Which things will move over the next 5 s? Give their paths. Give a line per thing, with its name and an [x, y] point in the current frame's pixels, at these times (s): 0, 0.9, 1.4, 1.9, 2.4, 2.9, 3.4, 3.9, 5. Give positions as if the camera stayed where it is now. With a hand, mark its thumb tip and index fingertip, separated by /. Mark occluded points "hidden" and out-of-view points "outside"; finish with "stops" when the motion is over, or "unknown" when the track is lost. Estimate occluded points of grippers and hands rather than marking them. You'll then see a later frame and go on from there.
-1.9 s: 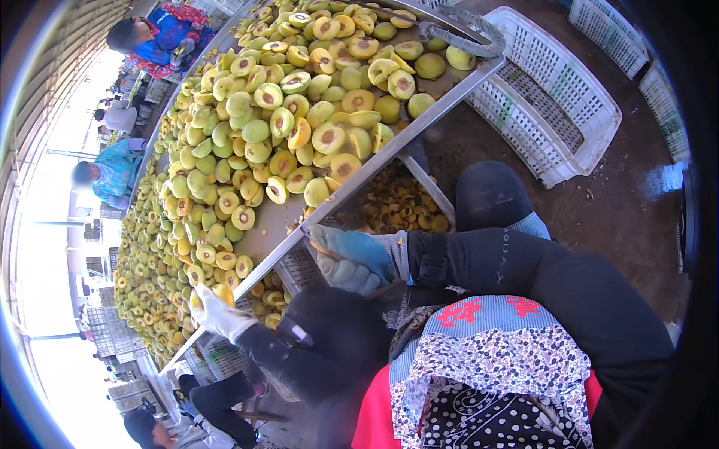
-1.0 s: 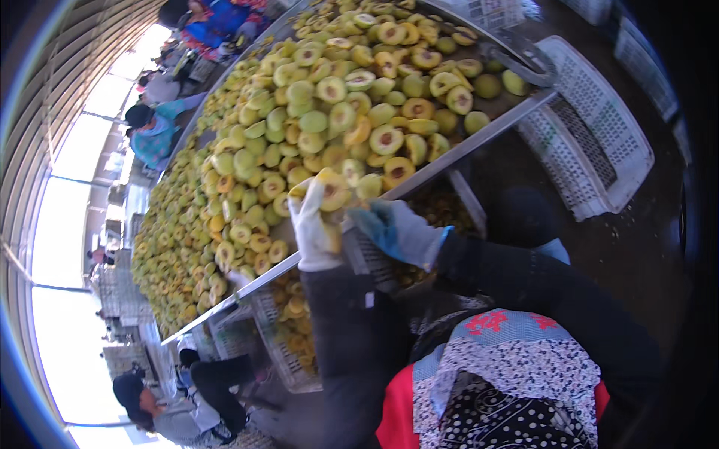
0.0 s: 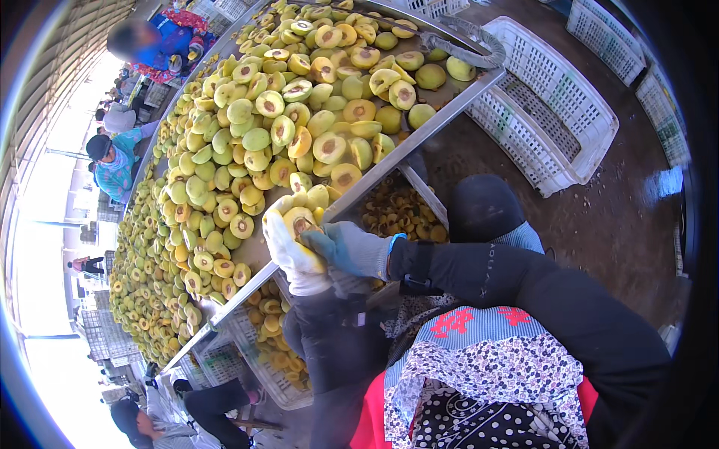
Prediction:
small metal pitting knife: [306, 231] [304, 241] [315, 242] [300, 229] [285, 233] [289, 236] [292, 246] [296, 254] [286, 239]
yellow-green peach half: [299, 223] [299, 231] [236, 289] hidden hidden hidden hidden hidden hidden
yellow-green peach half: [242, 226] [242, 226] [242, 226] [252, 199] [255, 218] [278, 233] [289, 238] [256, 254] hidden
yellow-green peach half: hidden hidden hidden hidden hidden hidden hidden [292, 223] [275, 230]
left hand: [271, 217]/[282, 201] [273, 210]/[293, 185] [210, 272]/[208, 266] [266, 196]/[243, 186] [242, 212]/[244, 203] [246, 233]/[261, 207] [256, 224]/[283, 214] [230, 245]/[243, 234] [253, 219]/[263, 206]
right hand: [303, 238]/[309, 250] [312, 241]/[338, 273] [316, 250]/[315, 282] [316, 247]/[317, 254] [293, 236]/[304, 245] [291, 245]/[305, 254] [296, 253]/[308, 269] [312, 253]/[341, 278] [291, 246]/[302, 252]

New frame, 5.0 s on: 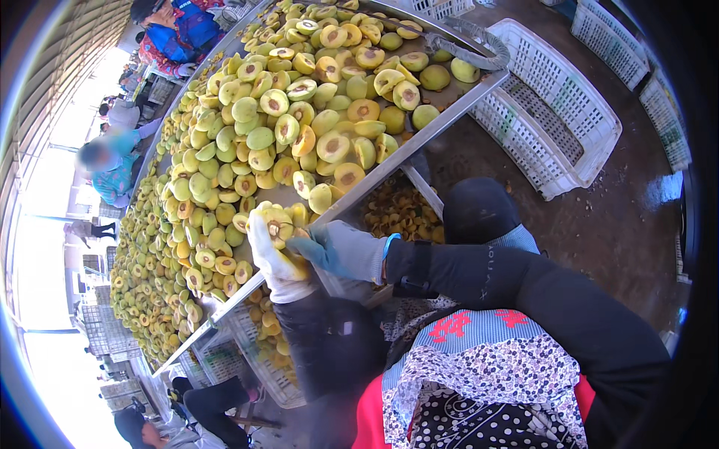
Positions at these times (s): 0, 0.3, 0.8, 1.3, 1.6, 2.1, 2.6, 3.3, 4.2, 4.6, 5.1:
small metal pitting knife: [289, 237] [294, 232] [302, 238] [306, 235] [309, 233] [313, 230] [316, 240] [319, 238] [317, 229] hidden hidden
yellow-green peach half: [277, 228] [284, 228] [298, 230] [305, 230] [307, 220] [304, 221] [306, 232] [304, 234] [308, 228] [304, 230] [307, 234]
left hand: [256, 217]/[266, 204] [251, 222]/[267, 205] [278, 215]/[289, 208] [291, 213]/[299, 207] [288, 208]/[302, 204] [273, 207]/[294, 196] [276, 212]/[302, 207] [283, 217]/[305, 211] [283, 216]/[297, 209] [294, 220]/[304, 217] [289, 216]/[308, 217]
right hand: [293, 244]/[305, 250] [295, 240]/[312, 251] [301, 245]/[302, 259] [299, 247]/[298, 257] [307, 236]/[299, 247] [316, 238]/[320, 239] [318, 250]/[331, 242] [320, 246]/[330, 238] [314, 238]/[318, 249] [315, 243]/[316, 254] [324, 257]/[317, 255]

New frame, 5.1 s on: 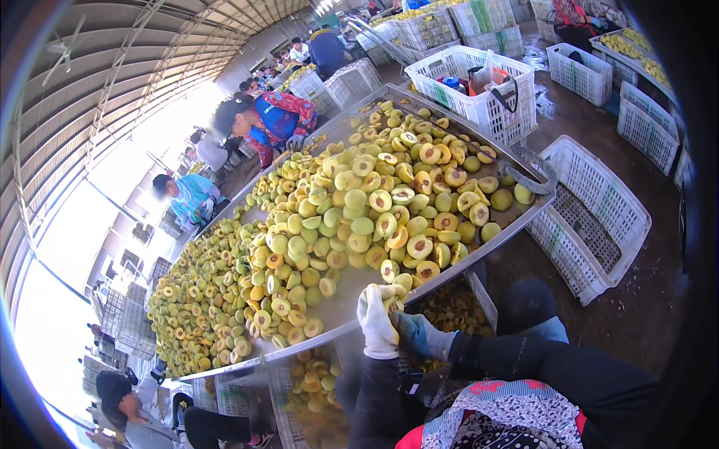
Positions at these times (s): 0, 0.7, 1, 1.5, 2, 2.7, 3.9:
small metal pitting knife: hidden hidden hidden [387, 302] hidden hidden [387, 335]
yellow-green peach half: [392, 304] [396, 302] [398, 298] [382, 296] [392, 302] [386, 304] [385, 317]
left hand: [379, 289]/[392, 294] [384, 293]/[386, 294] [384, 283]/[392, 282] [354, 284]/[384, 277] [361, 288]/[393, 285] [353, 288]/[385, 291] [340, 295]/[360, 298]
right hand: [391, 330]/[386, 327] [390, 319]/[386, 318] [395, 318]/[387, 315] [395, 310]/[393, 307] [398, 312]/[395, 310] [400, 321]/[408, 313] [393, 333]/[412, 362]

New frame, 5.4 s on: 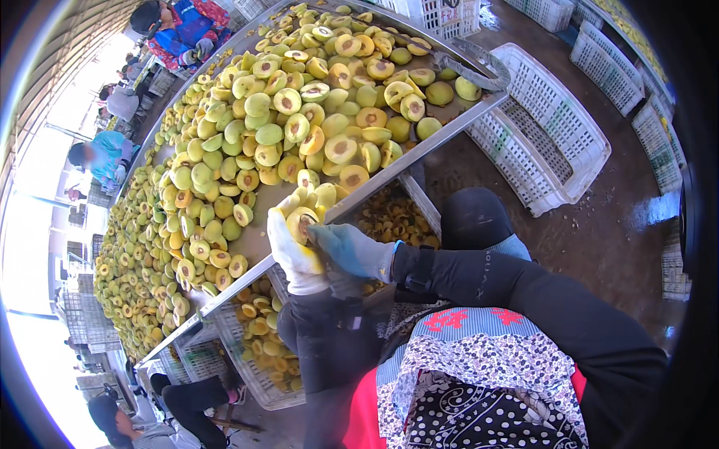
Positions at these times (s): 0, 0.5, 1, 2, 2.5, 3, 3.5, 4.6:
small metal pitting knife: [310, 228] [309, 235] [303, 244] [323, 234] [311, 222] [310, 228] [311, 234] hidden
yellow-green peach half: hidden hidden hidden [258, 209] [301, 221] [302, 229] [304, 229] [322, 224]
left hand: [279, 210]/[296, 199] [279, 208]/[307, 208] [262, 213]/[283, 223] [256, 192]/[259, 191] [271, 209]/[301, 196] [270, 219]/[297, 202] [270, 219]/[297, 203] [300, 200]/[326, 219]
right hand: [307, 230]/[309, 251] [314, 238]/[325, 278] [322, 242]/[347, 274] [326, 245]/[339, 243] [313, 228]/[315, 251] [311, 235]/[314, 253] [312, 237]/[313, 248] [319, 242]/[329, 269]

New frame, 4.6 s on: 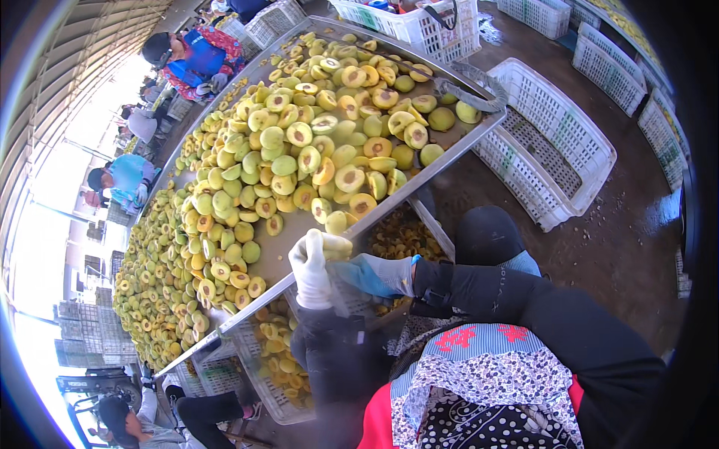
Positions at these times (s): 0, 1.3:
left hand: [310, 230]/[334, 246] [335, 218]/[314, 210]
right hand: [328, 267]/[338, 292] [350, 241]/[354, 279]

